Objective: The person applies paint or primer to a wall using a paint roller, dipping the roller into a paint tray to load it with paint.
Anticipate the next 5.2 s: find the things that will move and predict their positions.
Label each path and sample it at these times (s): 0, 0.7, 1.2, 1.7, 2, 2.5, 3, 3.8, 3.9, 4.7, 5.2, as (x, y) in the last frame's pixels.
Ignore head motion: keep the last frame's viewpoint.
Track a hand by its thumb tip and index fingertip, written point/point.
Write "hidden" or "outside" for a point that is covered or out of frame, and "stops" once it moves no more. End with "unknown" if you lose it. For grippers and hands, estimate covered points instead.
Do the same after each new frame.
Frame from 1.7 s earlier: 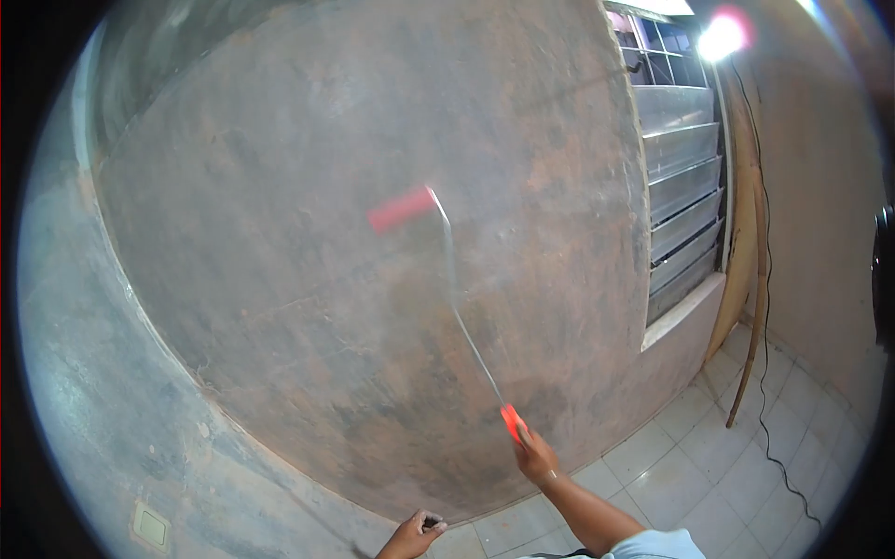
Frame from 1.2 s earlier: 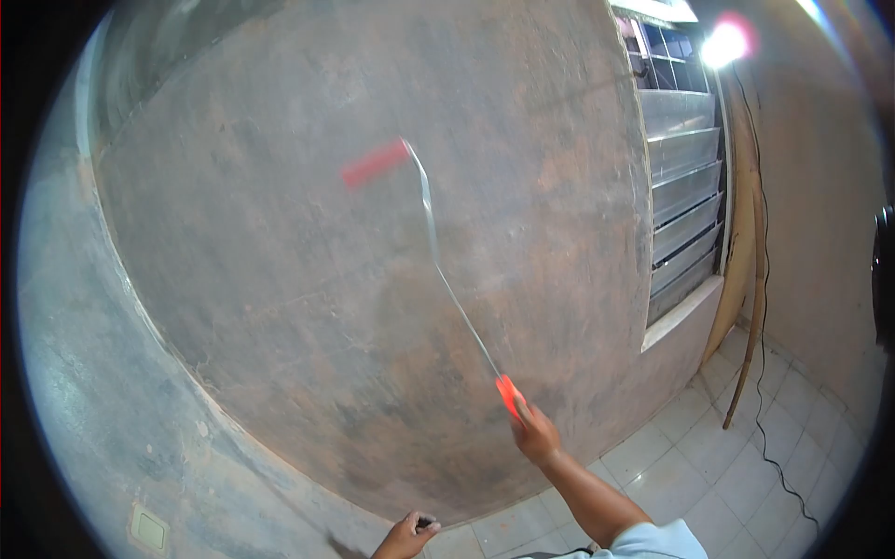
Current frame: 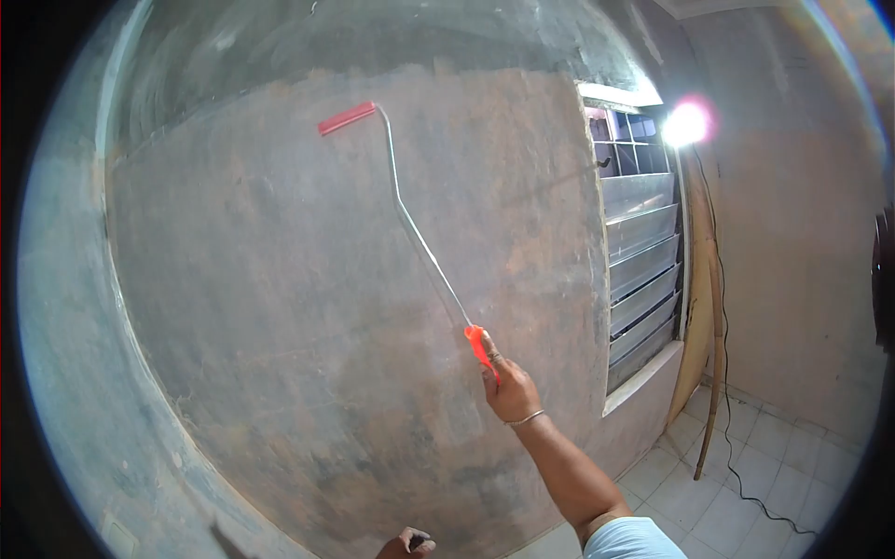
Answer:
long-handled pink paint roller with orange grip: (415, 232) (473, 203) (508, 264) (529, 352) (518, 191) (545, 270) (557, 388) (553, 385) (540, 307) (517, 293) (507, 325)
left hand: (425, 548)/(424, 542) (469, 536)/(459, 530) (516, 488)/(499, 474) (571, 410)/(570, 417) (561, 287)/(555, 288) (586, 370)/(582, 361) (594, 458)/(585, 447) (595, 458)/(586, 445) (586, 402)/(578, 389) (563, 389)/(556, 377) (555, 420)/(547, 409)
right hand: (490, 383)/(494, 351) (527, 342)/(532, 305) (549, 398)/(558, 365) (572, 460)/(575, 435) (559, 325)/(563, 292) (593, 394)/(596, 366) (597, 480)/(598, 459) (597, 480)/(599, 457) (592, 428)/(593, 403) (573, 418)/(575, 388) (561, 449)/(561, 422)

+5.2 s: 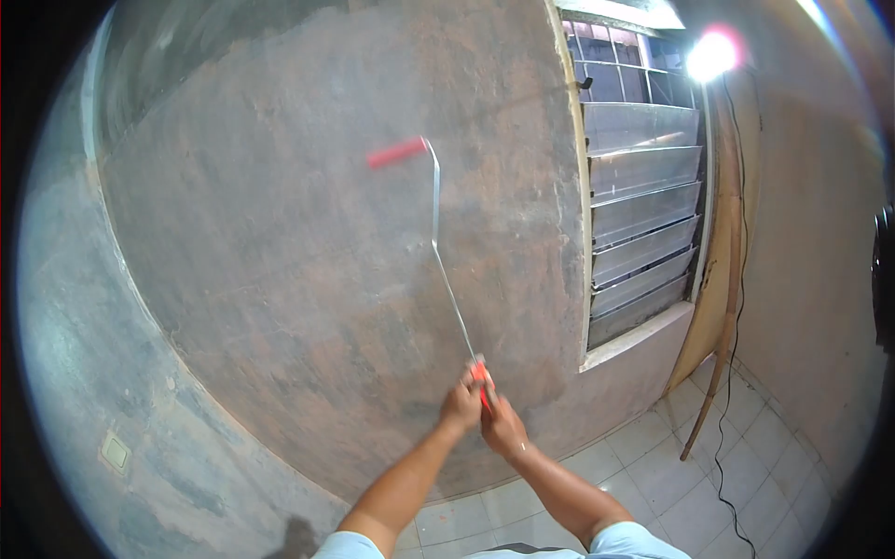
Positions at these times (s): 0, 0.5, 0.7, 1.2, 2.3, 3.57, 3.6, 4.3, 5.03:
long-handled pink paint roller with orange grip: (442, 266) (497, 407) (486, 477) outside outside outside outside outside (395, 504)
left hand: (479, 377)/(479, 362) (515, 501)/(508, 479) outside/(458, 548) outside outside outside outside outside outside
right hand: (484, 409)/(488, 380) (528, 521)/(537, 492) outside/(536, 539) outside outside outside outside outside outside

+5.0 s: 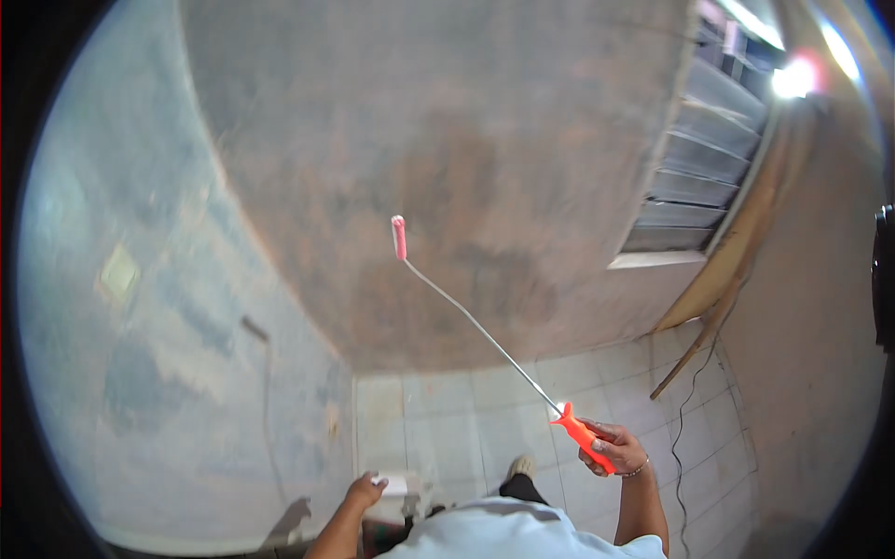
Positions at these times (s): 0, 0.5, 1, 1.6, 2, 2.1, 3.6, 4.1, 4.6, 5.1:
long-handled pink paint roller with orange grip: (478, 326) (695, 116) (661, 124) (657, 89) (605, 150) (600, 165) (638, 79) (626, 202) (656, 114) (696, 36)
left hand: (388, 482)/(374, 476) (491, 407)/(487, 398) (551, 339)/(547, 319) (663, 205)/(687, 192) (622, 255)/(635, 250) (614, 271)/(629, 265) (632, 185)/(658, 172) (612, 288)/(640, 273) (645, 210)/(667, 199) (684, 127)/(710, 110)
right hand: (592, 442)/(574, 421) (689, 259)/(709, 229) (654, 240)/(673, 215) (658, 217)/(663, 201) (610, 280)/(613, 265) (608, 296)/(610, 280) (639, 208)/(653, 181) (613, 303)/(626, 281) (654, 232)/(669, 207) (696, 143)/(711, 117)

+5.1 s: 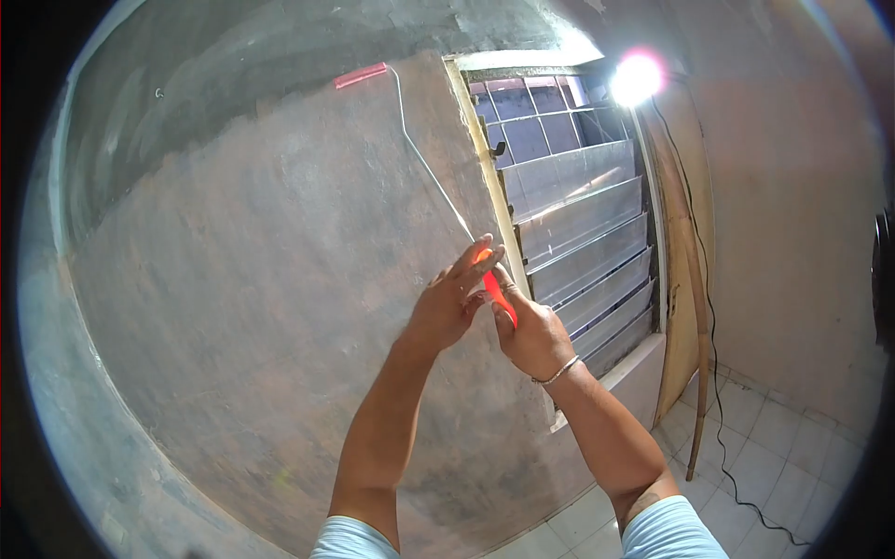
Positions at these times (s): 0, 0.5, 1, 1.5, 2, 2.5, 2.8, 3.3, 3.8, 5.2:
long-handled pink paint roller with orange grip: (435, 180) (487, 218) (524, 317) (519, 298) (498, 212) (486, 188) (506, 310) (445, 183) (463, 299) (459, 418)
left hand: (488, 311)/(503, 267) (538, 334)/(551, 299) (563, 428)/(583, 404) (560, 416)/(577, 394) (539, 329)/(553, 305) (532, 296)/(543, 261) (556, 428)/(572, 402) (505, 304)/(508, 264) (519, 414)/(532, 383) (515, 510)/(524, 488)
right hand: (505, 328)/(507, 278) (553, 352)/(554, 310) (574, 449)/(576, 420) (571, 434)/(574, 403) (548, 350)/(552, 312) (540, 314)/(542, 272) (572, 434)/(570, 408) (508, 321)/(508, 281) (540, 429)/(536, 393) (525, 520)/(522, 500)

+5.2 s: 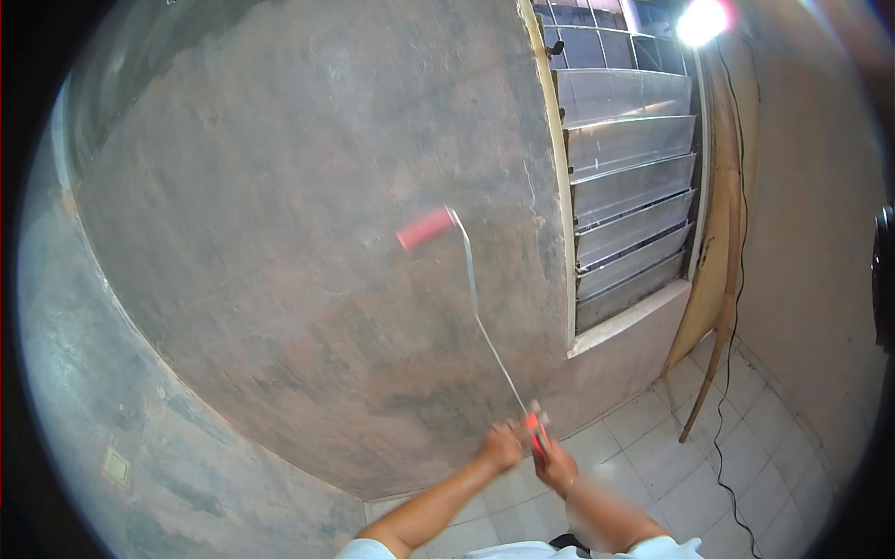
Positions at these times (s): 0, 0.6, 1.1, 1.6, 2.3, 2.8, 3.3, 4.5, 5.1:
long-handled pink paint roller with orange grip: (481, 328) (462, 364) (376, 233) (298, 180) (303, 235) (371, 349) (385, 390) (444, 407) (449, 380)
left hand: (525, 439)/(538, 416) (488, 463)/(504, 442) (417, 375)/(430, 350) (350, 313)/(350, 271) (362, 367)/(364, 340) (424, 458)/(433, 442) (417, 481)/(423, 463) (472, 488)/(498, 475) (483, 465)/(505, 456)
right hand: (533, 450)/(533, 428) (497, 474)/(499, 449) (437, 396)/(436, 358) (370, 344)/(370, 304) (378, 397)/(376, 369) (432, 471)/(430, 454) (427, 497)/(424, 476) (497, 501)/(494, 481) (504, 484)/(503, 465)

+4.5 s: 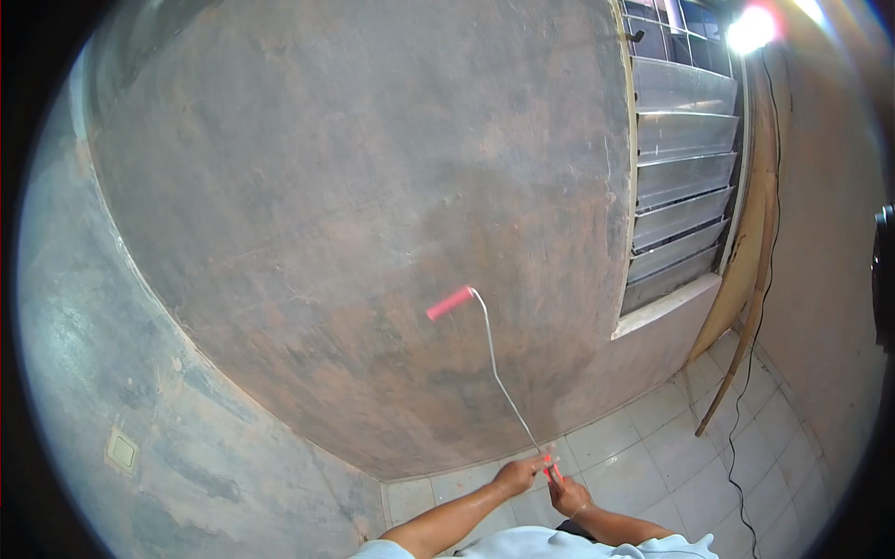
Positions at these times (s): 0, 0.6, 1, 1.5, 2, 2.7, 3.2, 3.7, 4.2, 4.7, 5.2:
long-handled pink paint roller with orange grip: (499, 383) (507, 354) (444, 201) (496, 277) (530, 365) (552, 329) (571, 261) (578, 125) (605, 172) (620, 319) (627, 222)
left hand: (526, 468)/(553, 454) (541, 443)/(564, 433) (511, 343)/(528, 328) (536, 402)/(553, 393) (553, 452)/(567, 445) (578, 426)/(590, 417) (602, 383)/(613, 374) (618, 266)/(631, 250) (644, 300)/(659, 286) (643, 402)/(659, 394) (666, 333)/(675, 323)
right hand: (547, 481)/(545, 461) (556, 464)/(557, 444) (515, 372)/(517, 346) (536, 427)/(539, 406) (549, 475)/(550, 461) (570, 446)/(573, 427) (592, 405)/(594, 386) (608, 293)/(613, 264) (634, 332)/(639, 307) (639, 428)/(639, 414) (654, 362)/(655, 340)

